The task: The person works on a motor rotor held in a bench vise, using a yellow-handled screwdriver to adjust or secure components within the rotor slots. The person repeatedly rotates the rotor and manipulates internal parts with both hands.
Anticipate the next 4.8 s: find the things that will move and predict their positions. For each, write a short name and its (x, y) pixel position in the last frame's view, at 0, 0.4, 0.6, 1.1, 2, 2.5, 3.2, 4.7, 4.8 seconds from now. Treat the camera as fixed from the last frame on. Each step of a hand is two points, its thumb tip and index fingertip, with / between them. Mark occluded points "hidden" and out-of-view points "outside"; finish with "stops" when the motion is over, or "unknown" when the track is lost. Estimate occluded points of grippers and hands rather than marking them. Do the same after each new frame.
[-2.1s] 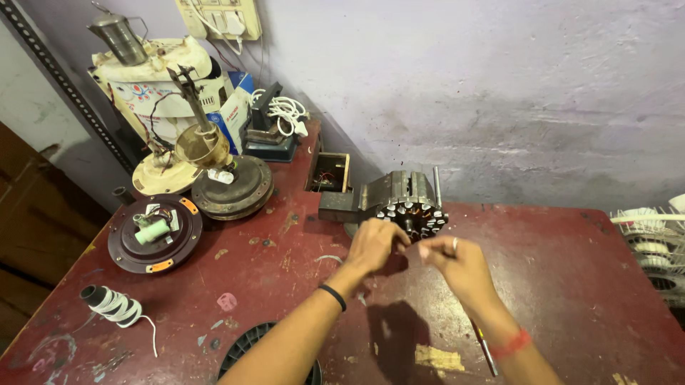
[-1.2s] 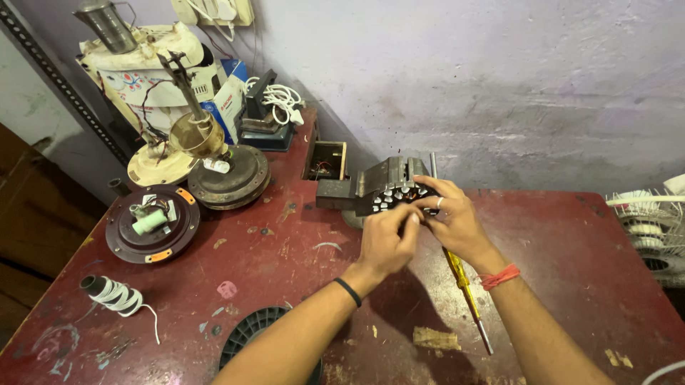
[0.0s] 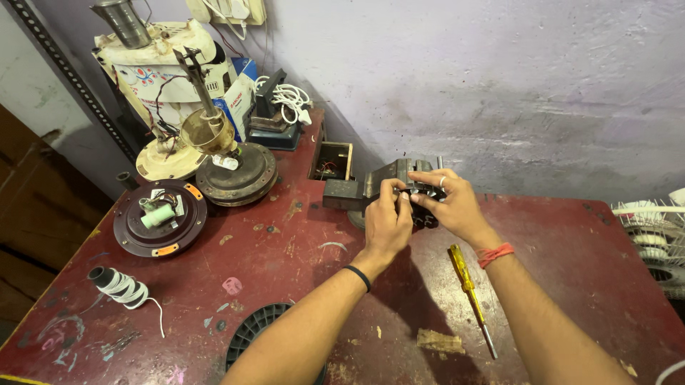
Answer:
left hand: (405, 194)/(401, 187) (405, 196)/(400, 192) (405, 196)/(400, 193) (408, 202)/(402, 200) (412, 208)/(406, 208) (412, 210)/(405, 212) (409, 218)/(400, 207) (425, 235)/(433, 235) (439, 246)/(448, 246)
right hand: (412, 199)/(410, 175) (417, 202)/(410, 182) (418, 202)/(412, 183) (421, 199)/(414, 183) (423, 203)/(414, 183) (419, 201)/(414, 184) (421, 202)/(413, 183) (421, 203)/(422, 179) (421, 204)/(425, 179)

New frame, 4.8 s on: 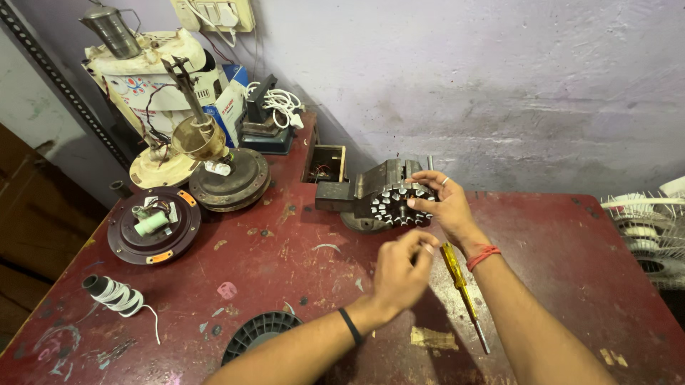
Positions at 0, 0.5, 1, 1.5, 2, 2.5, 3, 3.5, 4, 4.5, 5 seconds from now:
left hand: (427, 245)/(436, 244) (482, 346)/(495, 343) (402, 241)/(416, 251) (402, 223)/(411, 220) (438, 303)/(449, 308) (398, 225)/(412, 222) (453, 330)/(475, 337) (402, 226)/(413, 224) (447, 260)/(455, 258) (398, 203)/(406, 211) (397, 197)/(398, 216)
right hand: (410, 204)/(413, 179) (430, 195)/(427, 192) (432, 245)/(424, 248) (415, 333)/(400, 320) (411, 222)/(397, 221) (417, 326)/(404, 328) (437, 227)/(419, 231) (427, 330)/(418, 324) (425, 221)/(423, 197) (414, 200)/(414, 195) (406, 200)/(409, 178)

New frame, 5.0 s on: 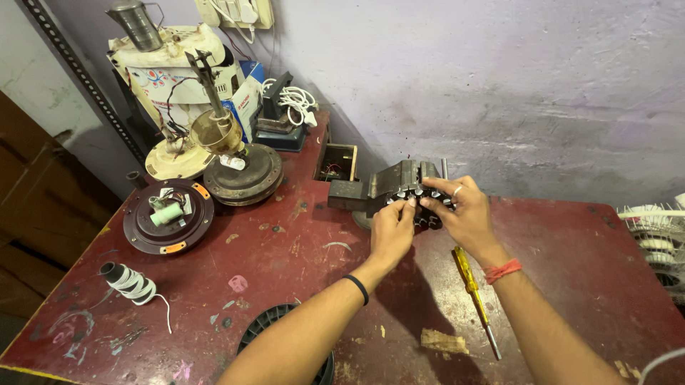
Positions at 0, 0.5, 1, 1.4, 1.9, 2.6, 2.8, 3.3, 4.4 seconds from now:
left hand: (412, 199)/(412, 219) (410, 201)/(412, 212) (407, 213)/(414, 212) (412, 222)/(422, 225) (428, 236)/(439, 242) (435, 240)/(446, 247) (435, 240)/(446, 247) (446, 240)/(452, 241) (413, 197)/(402, 193)
right hand: (423, 203)/(426, 181) (417, 201)/(416, 180) (419, 208)/(413, 187) (421, 211)/(418, 191) stops

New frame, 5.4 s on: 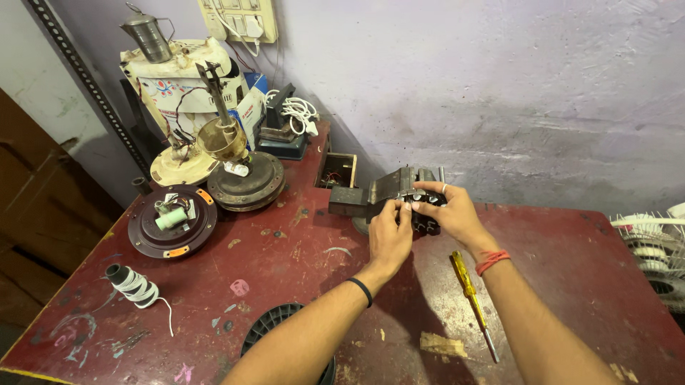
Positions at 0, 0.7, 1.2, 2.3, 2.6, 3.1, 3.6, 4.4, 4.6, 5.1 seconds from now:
yellow-handled screwdriver: (473, 303) (473, 303) (473, 303) (473, 303) (473, 303) (469, 292) (471, 295) (524, 172) (498, 152) (455, 157)
left hand: (407, 203)/(405, 209) (410, 208)/(411, 210) (410, 215)/(414, 212) (417, 223)/(423, 224) (421, 234)/(427, 235) (423, 254)/(429, 260) (428, 256)/(433, 262) (426, 253)/(431, 259) (424, 253)/(431, 259) (420, 253)/(424, 259)
right hand: (415, 205)/(413, 187) (419, 209)/(412, 191) (422, 210)/(414, 194) (424, 210)/(419, 192) (474, 253)/(477, 247) (459, 307)/(469, 284) (460, 312)/(477, 287) (512, 190)/(519, 184) (482, 175)/(498, 168) (442, 184)/(465, 175)

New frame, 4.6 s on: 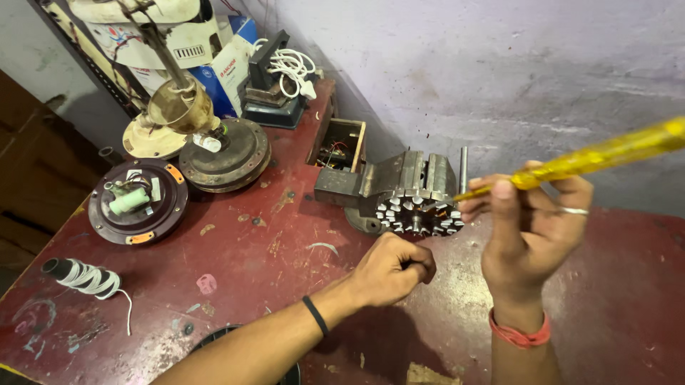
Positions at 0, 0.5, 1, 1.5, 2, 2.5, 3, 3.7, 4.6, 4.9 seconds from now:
yellow-handled screwdriver: (535, 176) (459, 171) (438, 181) (452, 199) (471, 164) (426, 171) (428, 178) (429, 180) (468, 173) (537, 165)
right hand: (507, 179)/(534, 168) (446, 184)/(482, 172) (430, 188)/(436, 183) (433, 207)/(432, 199) (443, 172)/(434, 182) (419, 184)/(424, 187) (418, 193)/(424, 189) (419, 192)/(424, 192) (448, 182)/(439, 181) (521, 178)/(525, 187)

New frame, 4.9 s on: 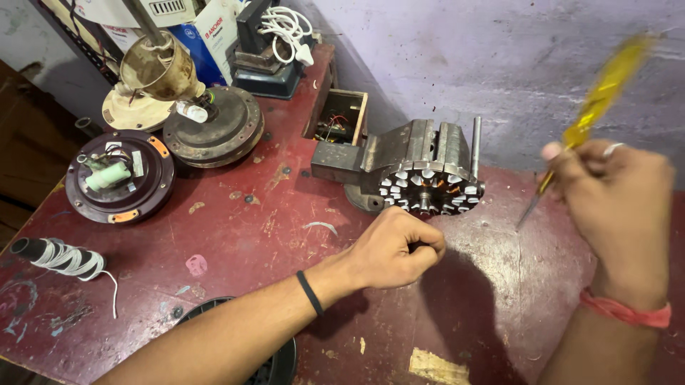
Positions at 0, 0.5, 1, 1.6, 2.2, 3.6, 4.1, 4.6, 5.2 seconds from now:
yellow-handled screwdriver: (578, 133) (516, 210) (487, 221) (490, 242) stops
left hand: (427, 251)/(433, 258) (427, 250)/(433, 260) (428, 251)/(435, 258) (446, 272)/(441, 275) (423, 186)/(428, 173) (418, 188)/(423, 182) (419, 186)/(424, 181) (412, 182)/(421, 180) (401, 195)/(415, 191)
right hand: (551, 151)/(554, 162) (511, 214)/(516, 220) (485, 225)/(493, 233) (433, 210)/(427, 188) (448, 187)/(446, 174) (436, 184)/(432, 155) (431, 186)/(426, 156) (431, 184)/(427, 153) (428, 194)/(428, 161)

